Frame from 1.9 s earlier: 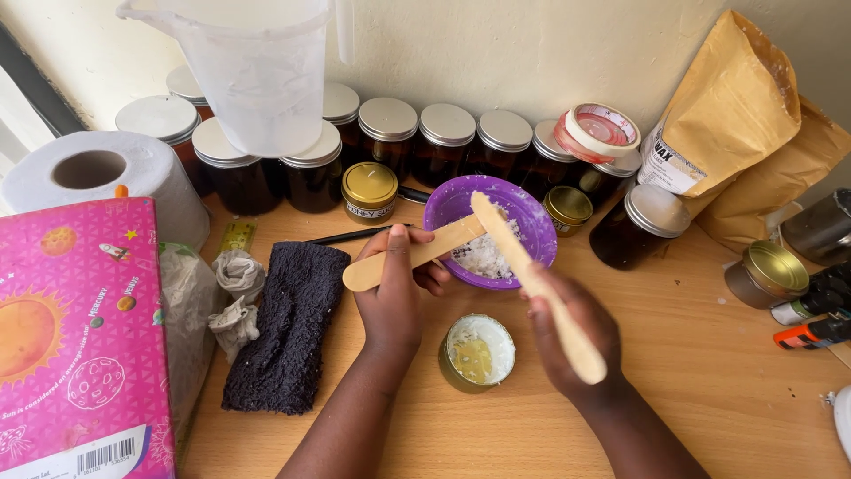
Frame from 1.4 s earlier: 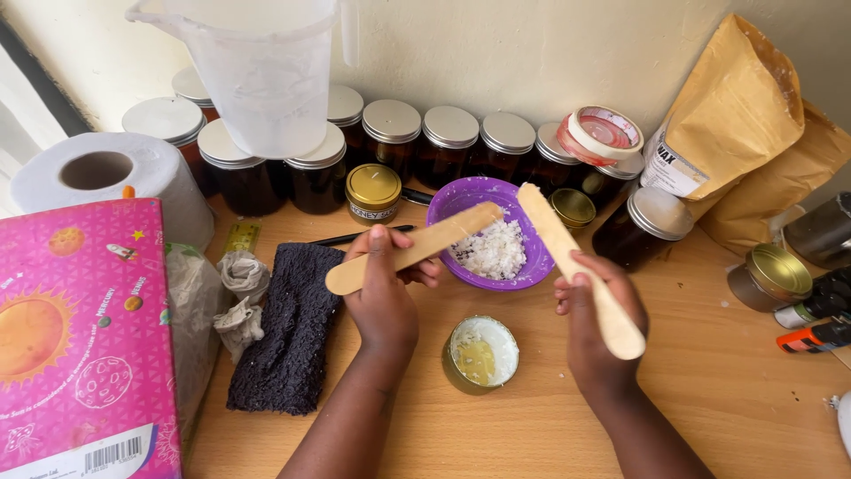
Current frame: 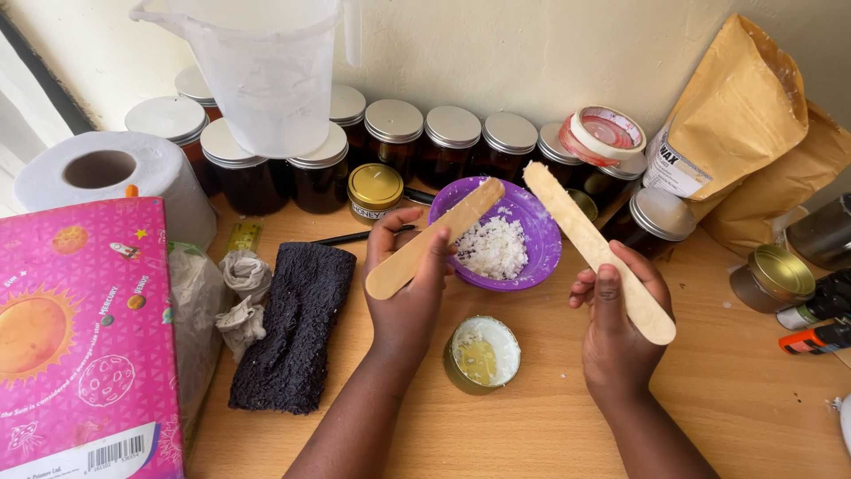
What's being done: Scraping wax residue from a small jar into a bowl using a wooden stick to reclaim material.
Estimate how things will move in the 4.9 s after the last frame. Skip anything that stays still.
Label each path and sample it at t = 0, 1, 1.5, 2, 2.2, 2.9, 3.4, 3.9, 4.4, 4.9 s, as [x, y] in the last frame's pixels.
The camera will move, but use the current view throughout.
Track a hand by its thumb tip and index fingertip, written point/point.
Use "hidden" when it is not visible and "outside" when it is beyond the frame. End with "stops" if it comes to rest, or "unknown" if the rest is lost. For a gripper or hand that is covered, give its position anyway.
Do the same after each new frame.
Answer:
wooden craft stick: [436, 237] [433, 241] [444, 261] [432, 246] stops
wax-flecked wooden craft stick: [596, 251] [569, 267] [583, 258] [611, 270] [608, 269] [613, 270] [592, 276] [606, 302] [613, 316] [615, 308]
small open gold tin with wax residue: [481, 355] [481, 355] [481, 355] [481, 355] [481, 355] [481, 355] [481, 355] [531, 348] stops
left hand: [443, 230]/[420, 215] [437, 254]/[432, 277] [444, 275]/[443, 289] [421, 242]/[425, 252] [422, 218]/[400, 221] [486, 245]/[434, 245] [538, 380]/[447, 306] [555, 390]/[513, 299] [544, 400]/[508, 300] [543, 391]/[520, 324]
right hand: [609, 268]/[616, 245] [603, 288]/[578, 271] [635, 264]/[611, 240] [655, 280]/[635, 271] [653, 276]/[631, 268] [661, 252]/[617, 251] [652, 256]/[624, 262] [647, 240]/[625, 246] [671, 249]/[668, 246] [744, 254]/[679, 282]

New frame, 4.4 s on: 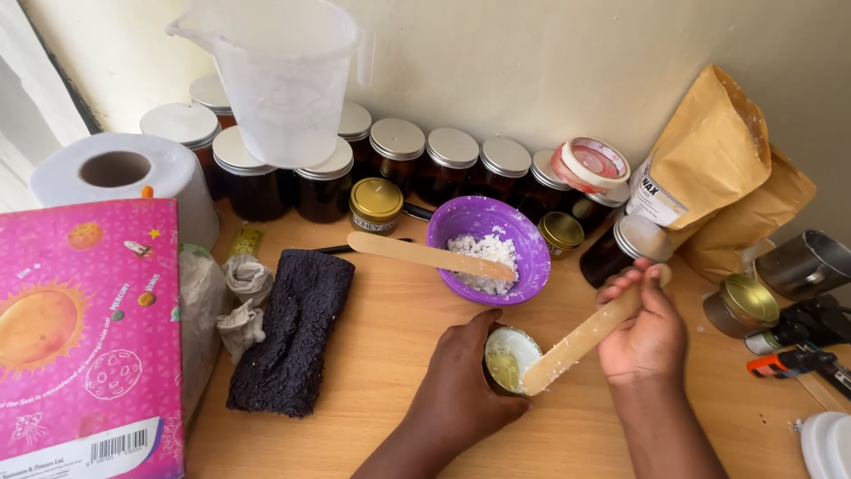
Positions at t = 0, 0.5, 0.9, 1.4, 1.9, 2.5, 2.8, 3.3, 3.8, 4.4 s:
wax-flecked wooden craft stick: [593, 330] [595, 316] [597, 323] [567, 349] [551, 331] [586, 339] [563, 357] [557, 333] [579, 344] [569, 368]
left hand: [528, 406]/[497, 310] [526, 397]/[507, 333] [525, 402]/[507, 333] [517, 413]/[508, 338] [520, 414]/[510, 344] [522, 412]/[509, 342] [519, 415]/[514, 348] [521, 421]/[515, 346] [522, 418]/[514, 347] [520, 419]/[518, 353]
right hand: [646, 269]/[644, 266] [704, 271]/[652, 294] [700, 300]/[653, 309] [615, 355]/[593, 356] [608, 305]/[580, 317] [676, 332]/[632, 346] [601, 378]/[578, 376] [609, 305]/[579, 330] [647, 339]/[612, 360] [594, 386]/[565, 384]

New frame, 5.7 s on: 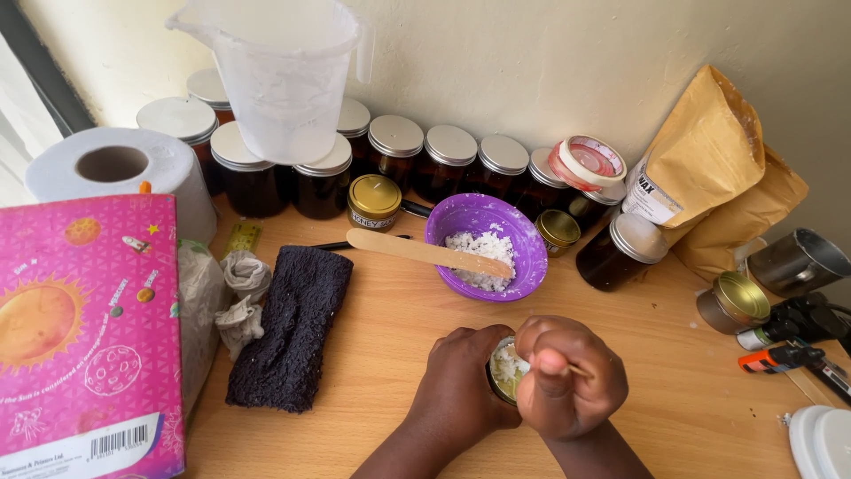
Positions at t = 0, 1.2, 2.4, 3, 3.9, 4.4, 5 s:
wax-flecked wooden craft stick: [548, 362] [549, 351] [552, 337] [588, 330] [589, 346] [581, 365] [585, 361]
left hand: [517, 407]/[514, 359] [523, 417]/[517, 358] [523, 422]/[523, 342] [524, 406]/[512, 339] stops
right hand: [549, 358]/[535, 364] [575, 343]/[560, 353] [609, 277]/[586, 314] [689, 295]/[640, 331] [651, 337]/[626, 368] [614, 379]/[587, 383] [618, 372]/[593, 380]

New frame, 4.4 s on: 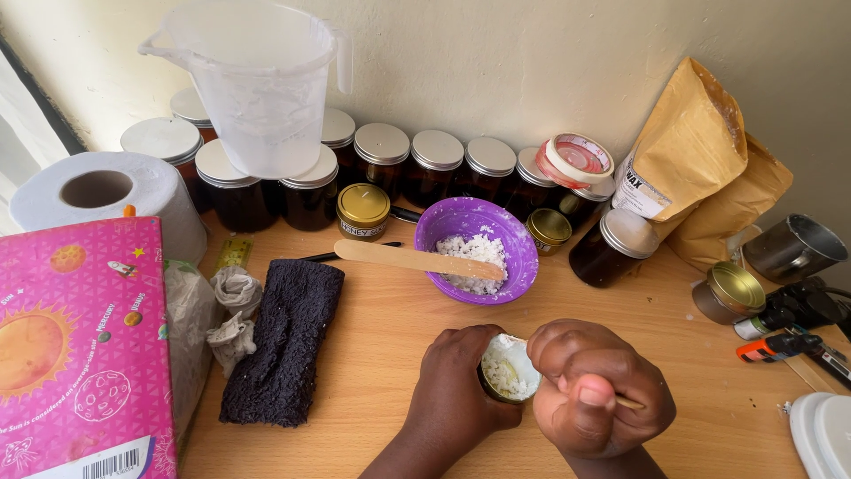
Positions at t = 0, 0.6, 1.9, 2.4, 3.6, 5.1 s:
wax-flecked wooden craft stick: [565, 369] [569, 364] [550, 341] [582, 335] [575, 319] [560, 333]
left hand: [515, 409]/[505, 347] [515, 414]/[505, 346] [509, 407]/[494, 313] [527, 417]/[503, 324] [524, 428]/[503, 323] [522, 416]/[511, 346]
right hand: [596, 383]/[574, 385] [600, 375]/[580, 382] [578, 296]/[571, 334] [664, 294]/[628, 338] [657, 252]/[624, 292] [605, 286]/[584, 324]

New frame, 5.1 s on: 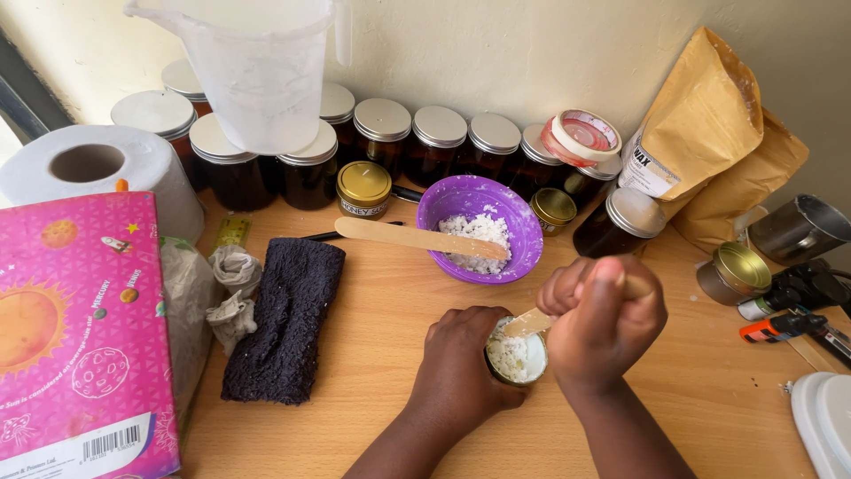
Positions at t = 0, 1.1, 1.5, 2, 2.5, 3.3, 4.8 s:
wax-flecked wooden craft stick: [565, 310] [550, 346] [574, 305] [561, 347] [569, 310] [579, 328] [590, 311]
left hand: [524, 394]/[513, 326] [521, 397]/[508, 331] [525, 399]/[508, 323] [524, 404]/[511, 333] [521, 407]/[511, 327] [519, 400]/[509, 327] [533, 411]/[523, 338]
right hand: [613, 261]/[590, 301] [550, 339]/[550, 349] [638, 241]/[604, 282] [577, 332]/[570, 347] [624, 244]/[594, 291] [635, 315]/[613, 340] [644, 240]/[603, 288]

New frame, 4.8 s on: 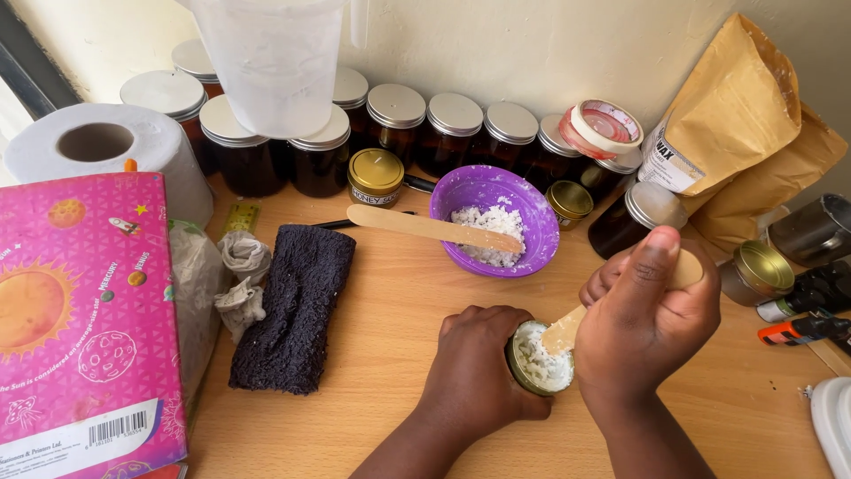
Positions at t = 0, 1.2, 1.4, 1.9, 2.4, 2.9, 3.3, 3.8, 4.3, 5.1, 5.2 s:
wax-flecked wooden craft stick: [612, 307] [590, 347] [632, 318] [667, 309] [634, 325] [629, 315] [656, 304] [656, 300] [667, 321] [677, 303] [675, 307]
small open gold tin with wax residue: [540, 358] [563, 409] [557, 370] [543, 347] [555, 396] [547, 368] [541, 341] [546, 353] [558, 392] [551, 350] [551, 353]
left hand: [545, 409]/[536, 334] [562, 469]/[568, 406] [557, 423]/[551, 293] [579, 411]/[533, 311] [553, 454]/[560, 395] [559, 425]/[523, 335] [570, 409]/[524, 298] [581, 423]/[543, 331] [558, 453]/[574, 378] [554, 407]/[556, 312] [579, 433]/[541, 312]
right hand: [673, 234]/[626, 284] [698, 261]/[643, 313] [775, 246]/[695, 284] [818, 257]/[738, 285] [734, 270]/[666, 306] [807, 244]/[705, 277] [801, 255]/[725, 271] [742, 223]/[726, 264] [786, 256]/[708, 287] outside/[749, 272] [845, 257]/[749, 277]

